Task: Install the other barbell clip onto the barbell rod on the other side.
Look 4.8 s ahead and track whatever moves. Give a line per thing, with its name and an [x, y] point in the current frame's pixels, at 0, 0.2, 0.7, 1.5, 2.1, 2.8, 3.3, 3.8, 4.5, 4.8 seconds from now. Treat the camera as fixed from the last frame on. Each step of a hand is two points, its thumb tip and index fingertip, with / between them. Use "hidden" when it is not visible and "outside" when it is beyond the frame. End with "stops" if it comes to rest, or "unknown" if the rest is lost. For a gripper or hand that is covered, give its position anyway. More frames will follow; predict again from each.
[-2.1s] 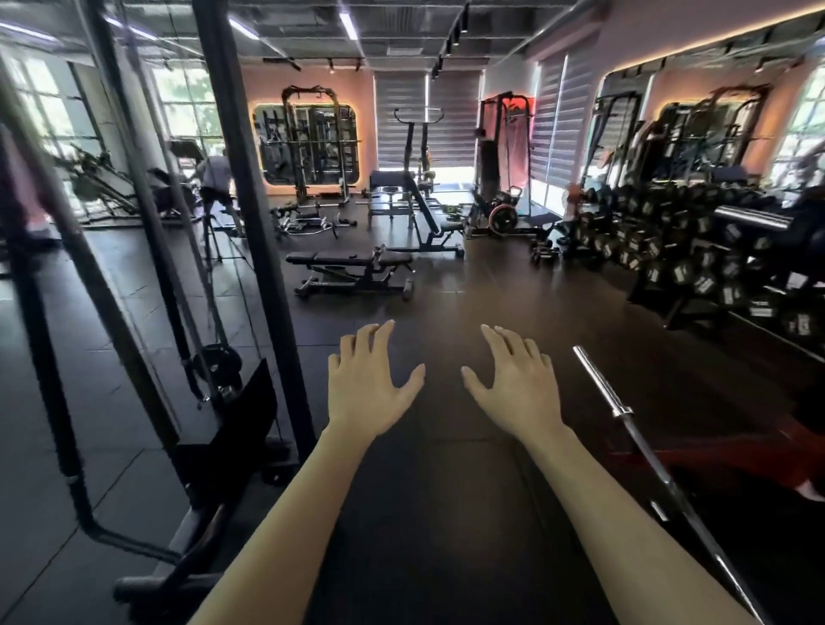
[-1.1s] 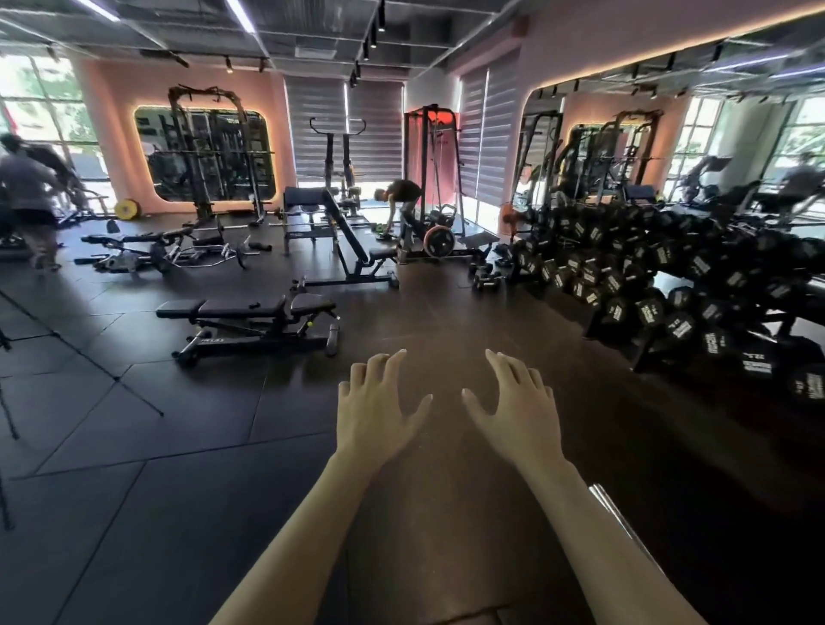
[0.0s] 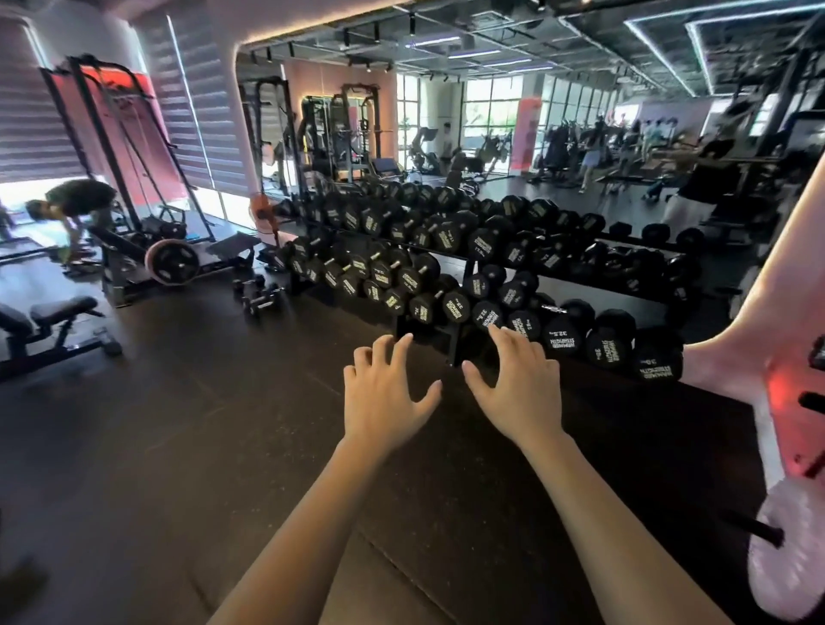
left hand: [438, 374]/[406, 330] [449, 331]/[427, 298] [565, 294]/[560, 267] [770, 268]/[779, 252] outside outside outside outside outside outside
right hand: [468, 358]/[494, 323] [478, 323]/[503, 296] [587, 289]/[618, 278] [797, 274]/outside outside outside outside outside outside outside

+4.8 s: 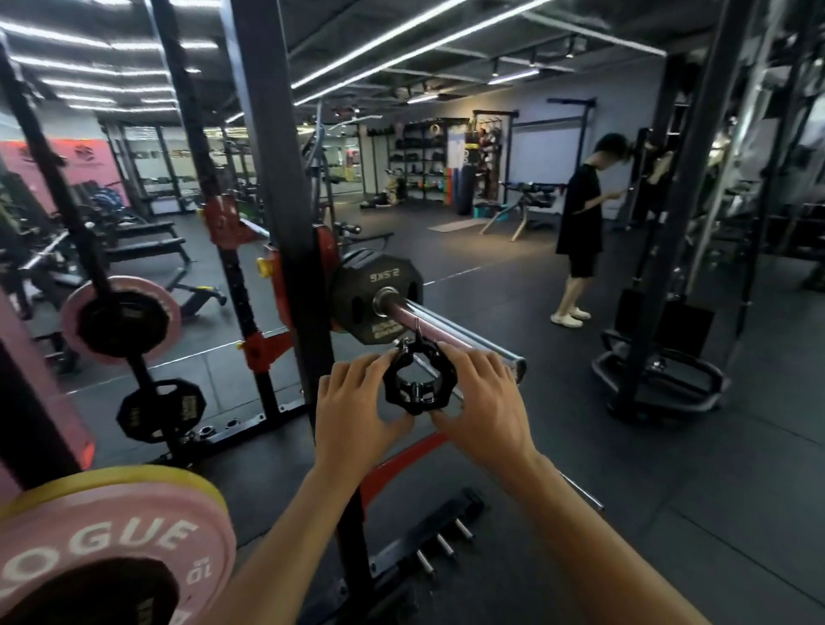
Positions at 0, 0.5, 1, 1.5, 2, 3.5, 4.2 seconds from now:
black barbell clip: [420, 378] [517, 382] [515, 373] [483, 351] [430, 316] [403, 293] [404, 293]
left hand: [416, 407]/[392, 352] [514, 413]/[485, 353] [513, 400]/[483, 355] [488, 384]/[454, 348] [431, 332]/[401, 310] [402, 305]/[387, 270] [398, 305]/[384, 279]
right hand: [434, 402]/[445, 346] [513, 418]/[542, 356] [517, 401]/[528, 345] [498, 374]/[495, 308] [440, 335]/[436, 291] [410, 313]/[403, 263] [411, 298]/[407, 273]

